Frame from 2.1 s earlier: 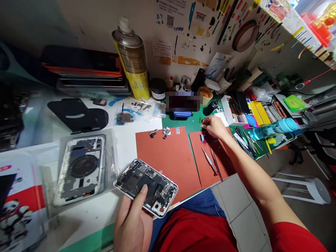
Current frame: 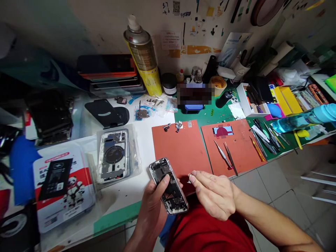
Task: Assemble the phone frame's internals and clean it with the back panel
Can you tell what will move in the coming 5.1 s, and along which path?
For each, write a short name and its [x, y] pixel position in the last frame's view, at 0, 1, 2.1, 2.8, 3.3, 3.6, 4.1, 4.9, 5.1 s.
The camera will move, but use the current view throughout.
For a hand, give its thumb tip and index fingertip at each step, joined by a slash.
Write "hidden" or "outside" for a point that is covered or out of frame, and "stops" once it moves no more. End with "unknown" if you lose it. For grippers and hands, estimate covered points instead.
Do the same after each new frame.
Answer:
tiny silver metal part: [190, 181] [180, 173] [178, 168] hidden hidden hidden hidden hidden hidden
left hand: [171, 174]/[171, 178] [171, 176]/[172, 178] [175, 170]/[172, 166] [177, 167]/[173, 165] [177, 168]/[176, 168] stops
right hand: [197, 197]/[194, 207] [181, 172]/[181, 170] [179, 169]/[177, 167] [184, 173]/[174, 166] [179, 164]/[176, 171] [180, 165]/[177, 169] [180, 164]/[177, 171] [180, 162]/[178, 169] [179, 162]/[177, 167]

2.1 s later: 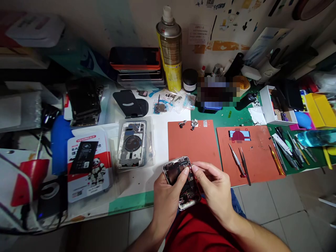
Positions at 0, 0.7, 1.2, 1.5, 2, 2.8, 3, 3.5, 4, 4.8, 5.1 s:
open phone frame with internals: [182, 183] [183, 181] [185, 183] [184, 183] [186, 182] [185, 183] [186, 183] [186, 175] [199, 172] [196, 159] [196, 158]
left hand: [188, 167]/[184, 163] [190, 165]/[184, 162] [190, 166]/[188, 165] [190, 166]/[187, 167] [190, 164]/[186, 165] [191, 165]/[188, 166] [191, 165]/[187, 165] [171, 162]/[181, 157] [183, 177]/[187, 164] [193, 188]/[194, 176] [192, 187]/[195, 175]
right hand: [193, 168]/[190, 165] [197, 172]/[188, 164] [195, 163]/[189, 169] [196, 164]/[191, 167] [196, 163]/[190, 169] [196, 161]/[191, 167] [194, 160]/[190, 165] [204, 178]/[196, 178] [220, 146]/[215, 146] [208, 166]/[209, 170] [203, 169]/[203, 172]

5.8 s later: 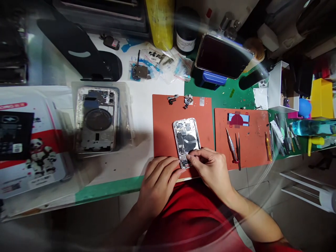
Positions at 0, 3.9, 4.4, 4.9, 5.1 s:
gray screwdriver: hidden [324, 161] [259, 155] [278, 169] [234, 164]
right hand: [189, 155]/[187, 160] [335, 159]/[319, 158] [250, 155]/[263, 156] [265, 165]/[289, 167] [241, 165]/[251, 158]

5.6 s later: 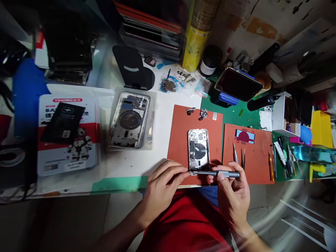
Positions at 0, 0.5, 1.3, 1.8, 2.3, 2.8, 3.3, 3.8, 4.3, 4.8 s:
gray screwdriver: [216, 174] [216, 174] [216, 174] [216, 175] [219, 178] [220, 179] [219, 178] [234, 181] [214, 182] [213, 180]
right hand: [222, 174]/[229, 165] [222, 174]/[228, 166] [221, 175]/[227, 166] [220, 176]/[229, 169] [219, 181]/[231, 172] [220, 184]/[231, 171] [220, 182]/[230, 168] [231, 186]/[248, 175] [212, 183]/[211, 191] [210, 182]/[208, 186]

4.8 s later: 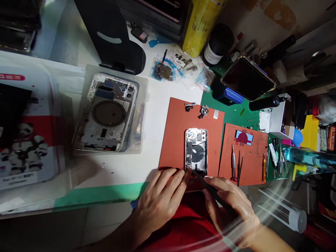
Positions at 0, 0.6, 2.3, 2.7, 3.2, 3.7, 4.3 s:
gray screwdriver: [214, 191] [198, 183] [195, 186] [195, 185] [193, 184] [260, 181] [230, 173]
left hand: [181, 184]/[188, 177] [182, 185]/[190, 178] [178, 186]/[188, 178] [180, 186]/[189, 178] [180, 185]/[190, 177] [184, 182]/[190, 172] [182, 179]/[191, 170]
right hand: [211, 192]/[209, 200] [208, 199]/[197, 194] [199, 196]/[193, 200] [196, 196]/[190, 198] [195, 193]/[191, 198] [263, 181]/[272, 183] [230, 183]/[235, 182]

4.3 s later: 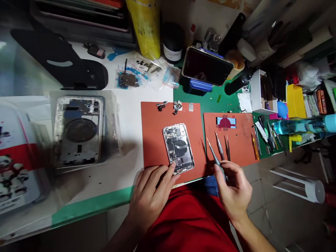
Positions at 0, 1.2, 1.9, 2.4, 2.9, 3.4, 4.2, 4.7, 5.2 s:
gray screwdriver: [216, 159] [206, 149] stops
gold screwdriver: [255, 146] [255, 146] [269, 190] [195, 183] [189, 178] [180, 175] [175, 172] stops
left hand: [172, 175]/[176, 165] [173, 173]/[172, 170] [173, 176]/[171, 172] [169, 176]/[176, 164] [169, 177]/[175, 165] [170, 178]/[174, 164] [169, 178]/[175, 167] [166, 178]/[175, 166] [164, 179]/[175, 168]
right hand: [217, 168]/[222, 166] [251, 152]/[248, 151] [260, 188]/[270, 189] [193, 187]/[192, 193] [192, 183]/[188, 186] [194, 192]/[178, 182] [183, 184]/[175, 181] [189, 183]/[179, 181] [187, 184]/[177, 185]

